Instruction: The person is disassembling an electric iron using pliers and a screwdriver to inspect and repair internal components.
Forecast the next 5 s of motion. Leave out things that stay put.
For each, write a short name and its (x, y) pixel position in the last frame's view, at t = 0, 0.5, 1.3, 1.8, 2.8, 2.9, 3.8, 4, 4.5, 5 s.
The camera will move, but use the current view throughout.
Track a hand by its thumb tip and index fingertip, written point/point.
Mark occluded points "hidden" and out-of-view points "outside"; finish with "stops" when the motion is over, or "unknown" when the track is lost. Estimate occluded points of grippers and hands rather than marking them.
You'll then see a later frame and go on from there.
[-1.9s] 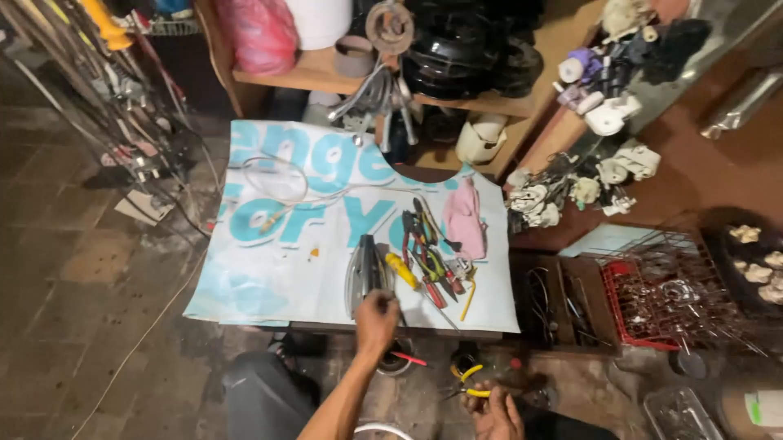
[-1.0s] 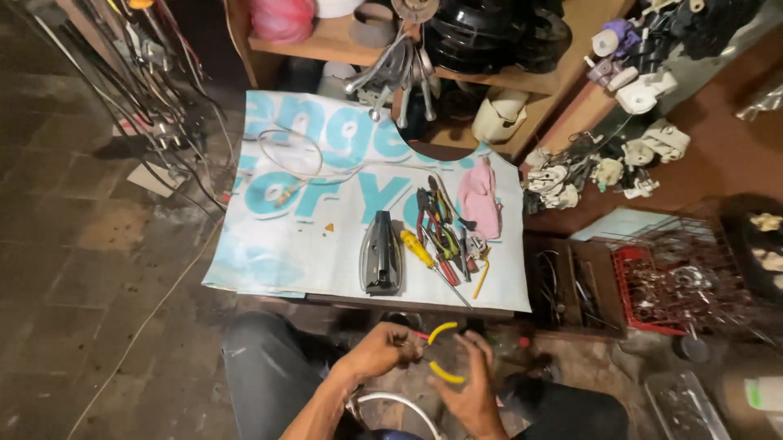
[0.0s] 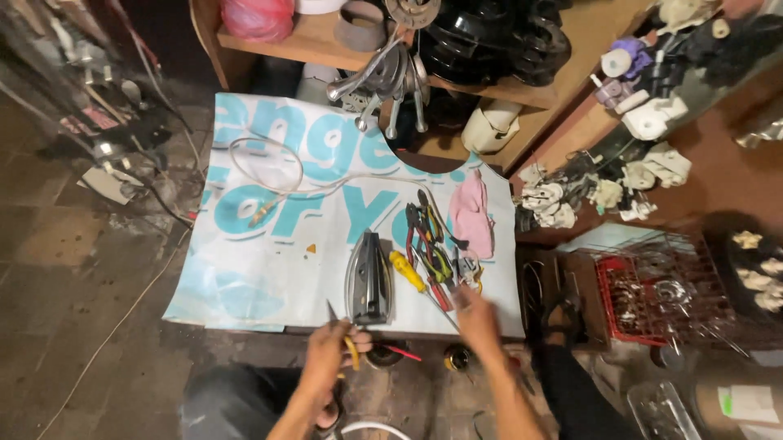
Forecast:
black and chrome electric iron: (369, 279) (369, 279) (369, 279) (369, 279) (369, 279) (369, 279) (365, 274) (365, 283) (381, 299) (393, 310)
yellow-handled pliers: (346, 341) (333, 287) hidden hidden hidden hidden (398, 309) (400, 276) (412, 308) (471, 341)
black trapezoid plastic cover: hidden (482, 252) (325, 254) (325, 254) (324, 260) (330, 260) (332, 220) stops
round black dial knob: hidden hidden hidden (450, 265) (310, 241) stops
left hand: (345, 323)/(359, 327) (342, 287)/(351, 292) (351, 345)/(347, 350) (355, 345)/(351, 347) (348, 349)/(339, 355) (348, 350)/(338, 357) (372, 295)/(382, 294) (325, 281)/(347, 290) (346, 280)/(377, 293) (364, 298)/(385, 297)
right hand: (448, 304)/(446, 295) (481, 257)/(485, 256) (433, 251)/(429, 239) (458, 275)/(452, 256) (335, 262)/(335, 248) (333, 253)/(332, 246) (394, 327)/(396, 296) (394, 283)/(393, 290) (393, 315)/(394, 309) (460, 346)/(464, 330)

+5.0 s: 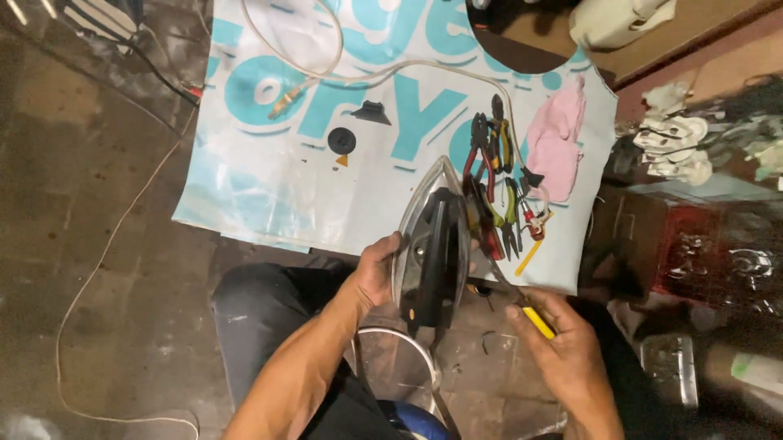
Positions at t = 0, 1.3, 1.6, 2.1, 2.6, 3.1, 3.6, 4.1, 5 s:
black and chrome electric iron: (433, 251) (452, 242) (448, 239) (450, 241) (461, 244) stops
yellow-handled pliers: (529, 313) (468, 298) (459, 299) (460, 307) (417, 292) (391, 296) (396, 288) (401, 284) (418, 294)
left hand: (402, 234)/(427, 234) (425, 260)/(436, 242) (430, 264)/(442, 240) (429, 267)/(442, 242) (393, 218)/(450, 230) (386, 218)/(441, 222) (384, 217)/(444, 219) (391, 217)/(437, 211) (416, 242)/(442, 225)
right hand: (515, 317)/(521, 297) (477, 313)/(489, 303) (456, 308)/(479, 291) (472, 298)/(470, 284) (475, 275)/(462, 255) (480, 275)/(459, 262) (476, 274)/(460, 255) (473, 272)/(467, 253) (466, 279)/(470, 257)

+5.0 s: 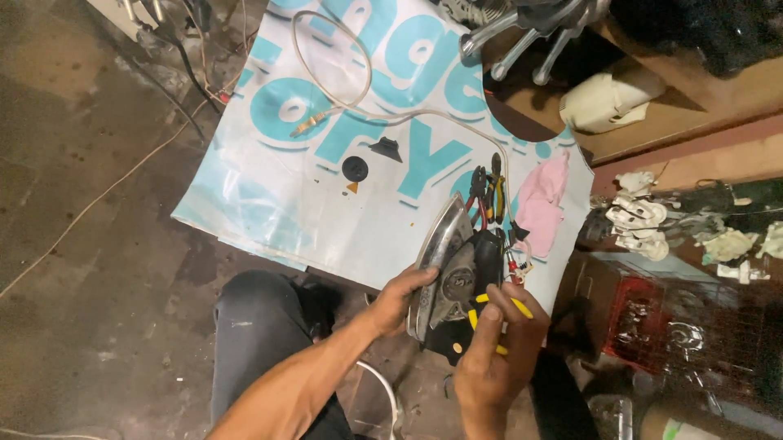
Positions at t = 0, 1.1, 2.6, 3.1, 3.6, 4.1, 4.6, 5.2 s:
black and chrome electric iron: (456, 279) (412, 236) (428, 247) (461, 258) (463, 261) (461, 259) (470, 264) (462, 260)
yellow-handled pliers: (487, 314) (504, 252) (507, 224) stops
red-handled screwdriver: hidden hidden (569, 225) (502, 336) (481, 327) (481, 309) (489, 304) (476, 296)
left hand: (431, 274)/(453, 262) (374, 219)/(413, 214) (399, 252)/(423, 246) (458, 303)/(473, 255) (460, 305)/(469, 259) (461, 298)/(465, 259) (465, 299)/(467, 259) (457, 297)/(464, 264)
right hand: (488, 312)/(491, 294) (528, 237)/(515, 246) (554, 239)/(560, 237) (502, 373)/(496, 341) (475, 337)/(482, 318) (477, 324)/(490, 318) (482, 310)/(514, 319) (502, 323)/(496, 315)

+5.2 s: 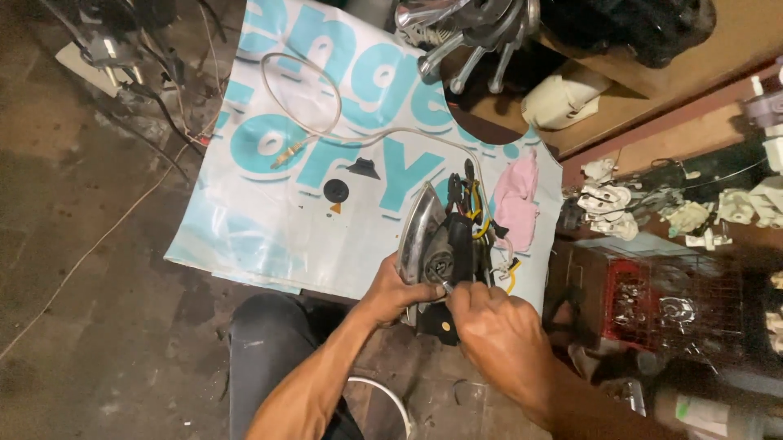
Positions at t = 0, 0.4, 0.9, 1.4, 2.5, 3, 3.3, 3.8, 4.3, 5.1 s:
black and chrome electric iron: (437, 259) (436, 262) (434, 261) (433, 261) (436, 269) (419, 260) (426, 264) (429, 271) (432, 279) (436, 286)
red-handled screwdriver: (453, 290) (443, 285) (455, 278) (445, 279) hidden (485, 294) (515, 311) (503, 319) (510, 324) (502, 331)
left hand: (436, 294)/(439, 262) (435, 293)/(438, 264) (433, 293)/(437, 259) (432, 289)/(435, 258) (433, 295)/(429, 269) (420, 285)/(421, 256) (425, 293)/(430, 257) (426, 302)/(434, 262) (418, 308)/(436, 267) (419, 317)/(441, 272)
right hand: (479, 312)/(473, 305) (437, 299)/(463, 289) (452, 286)/(468, 280) (466, 297)/(465, 287) (464, 306)/(450, 299) (498, 335)/(489, 308) (523, 335)/(532, 315) (508, 345)/(517, 329) (514, 349)/(524, 332) (507, 359)/(517, 335)

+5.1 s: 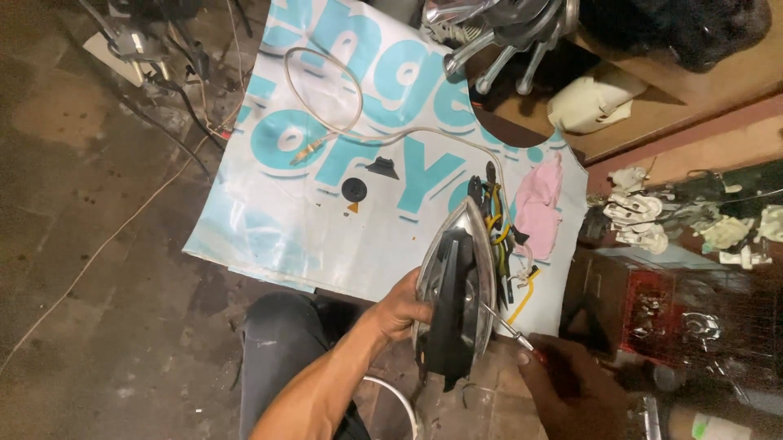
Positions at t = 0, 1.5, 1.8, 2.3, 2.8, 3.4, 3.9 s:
black and chrome electric iron: (456, 291) (419, 262) (435, 266) (430, 251) (418, 244) (431, 242) (435, 257)
red-handled screwdriver: (525, 342) (506, 281) (496, 262) (490, 268) (507, 254) (503, 261) (503, 261)
left hand: (438, 322)/(463, 276) (425, 298)/(443, 261) (416, 288)/(428, 257) (395, 249)/(423, 242) (372, 235)/(406, 223) (392, 228)/(435, 227) (409, 238)/(449, 236)
right hand: (527, 370)/(539, 346) (503, 293)/(512, 279) (495, 272)/(502, 262) (487, 273)/(498, 265) (500, 269)/(509, 257) (476, 342)/(483, 326) outside

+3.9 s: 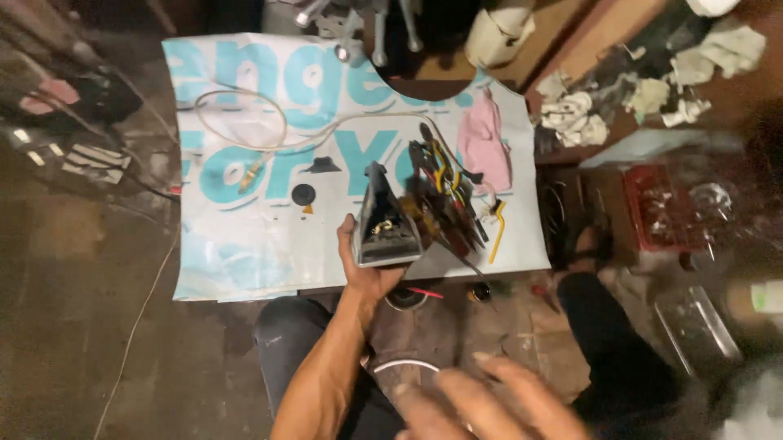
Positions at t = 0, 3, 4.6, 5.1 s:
black and chrome electric iron: (385, 220) (366, 224) (369, 221) (367, 207)
left hand: (354, 212)/(391, 197) (326, 225)/(367, 208) (353, 227)/(358, 226) (353, 211)/(340, 210)

